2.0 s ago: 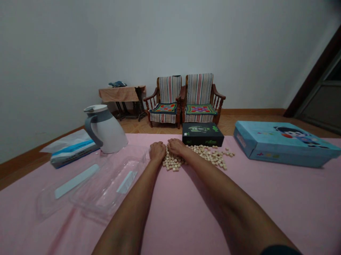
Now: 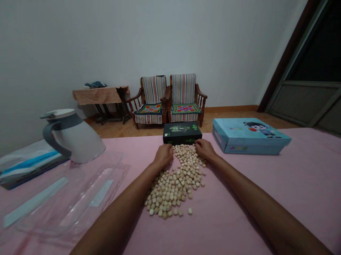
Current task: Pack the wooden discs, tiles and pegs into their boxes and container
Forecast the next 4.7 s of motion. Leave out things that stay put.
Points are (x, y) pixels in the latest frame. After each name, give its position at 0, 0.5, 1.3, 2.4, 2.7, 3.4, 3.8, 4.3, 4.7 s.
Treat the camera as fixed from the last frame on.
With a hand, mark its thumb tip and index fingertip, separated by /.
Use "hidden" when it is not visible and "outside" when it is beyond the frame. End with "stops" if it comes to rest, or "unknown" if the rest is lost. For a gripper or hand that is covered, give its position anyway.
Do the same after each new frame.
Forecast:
pile of small wooden discs: (176, 178) (176, 179) (177, 182) (178, 185) (182, 189) (182, 187) (188, 194) (187, 195) (196, 197)
left hand: (170, 149)/(173, 149) (170, 150)/(173, 147) (175, 150)/(179, 147) (183, 157)/(185, 156) (187, 170)/(190, 168) (164, 159)/(165, 153) (186, 162)/(188, 165) (153, 187)/(154, 172) (176, 203)/(175, 180)
right hand: (197, 144)/(195, 143) (194, 145)/(191, 145) (188, 149)/(183, 148) (188, 157)/(184, 154) (195, 169)/(190, 166) (202, 161)/(198, 156) (204, 162)/(199, 160) stops

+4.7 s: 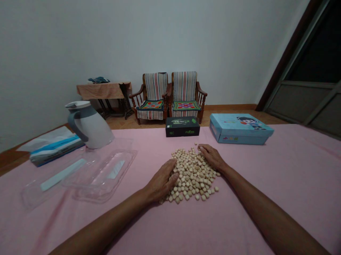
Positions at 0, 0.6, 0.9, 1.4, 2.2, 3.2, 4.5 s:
pile of small wooden discs: (192, 175) (185, 181) (186, 183) (190, 181) (190, 181) (186, 182) (186, 182)
clear plastic container: (103, 171) (103, 171) (103, 171) (103, 171) (103, 171) (139, 144) (176, 138)
left hand: (176, 175)/(175, 161) (186, 152)/(187, 147) (186, 158)/(190, 153) (192, 139)/(193, 139) (179, 163)/(183, 158) (130, 160)/(131, 162) (160, 153)/(158, 142)
right hand: (201, 148)/(198, 147) (193, 153)/(191, 146) (193, 156)/(190, 153) (208, 141)/(204, 146) (203, 149)/(198, 154) (203, 149)/(201, 152) (202, 156)/(200, 153)

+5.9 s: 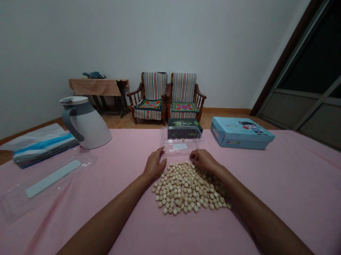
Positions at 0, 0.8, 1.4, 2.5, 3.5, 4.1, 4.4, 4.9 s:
right hand: (194, 160)/(191, 160) (188, 159)/(185, 158) (191, 155)/(187, 153) (197, 145)/(195, 141) (193, 161)/(190, 160) (194, 154)/(190, 153) (193, 161)/(190, 162) (195, 146)/(191, 144)

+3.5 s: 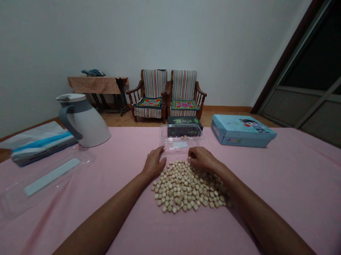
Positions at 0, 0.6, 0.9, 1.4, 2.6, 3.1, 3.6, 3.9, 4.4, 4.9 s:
right hand: (193, 159)/(190, 158) (194, 152)/(190, 152) (193, 160)/(190, 160) (195, 144)/(191, 143) (190, 160)/(186, 159) (188, 164)/(187, 163) (197, 138)/(196, 135) (187, 162)/(182, 161) (193, 143)/(192, 140) (182, 162)/(178, 159)

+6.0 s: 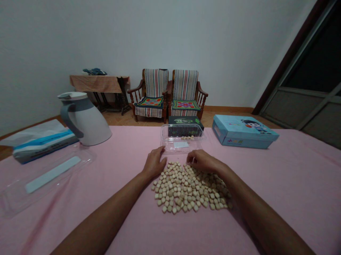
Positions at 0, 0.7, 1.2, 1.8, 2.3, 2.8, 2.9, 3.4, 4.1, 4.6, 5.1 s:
right hand: (193, 164)/(188, 164) (198, 144)/(195, 142) (187, 164)/(184, 164) (194, 142)/(193, 139) (194, 167)/(188, 167) (193, 157)/(190, 156) (195, 147)/(193, 145) (190, 166)/(187, 167) (197, 141)/(194, 137) (195, 166)/(192, 167) (198, 147)/(195, 145)

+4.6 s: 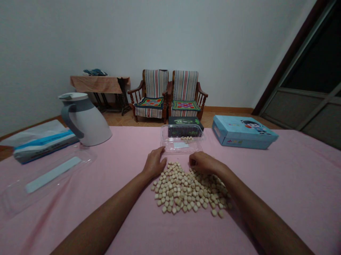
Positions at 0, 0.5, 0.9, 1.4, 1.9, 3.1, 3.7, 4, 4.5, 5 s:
right hand: (195, 167)/(192, 167) (198, 148)/(195, 146) (193, 162)/(190, 163) (193, 159)/(189, 157) (193, 148)/(188, 146) (195, 141)/(193, 136) (188, 162)/(183, 161) (197, 142)/(195, 138) (186, 167)/(181, 166) (188, 160)/(184, 159)

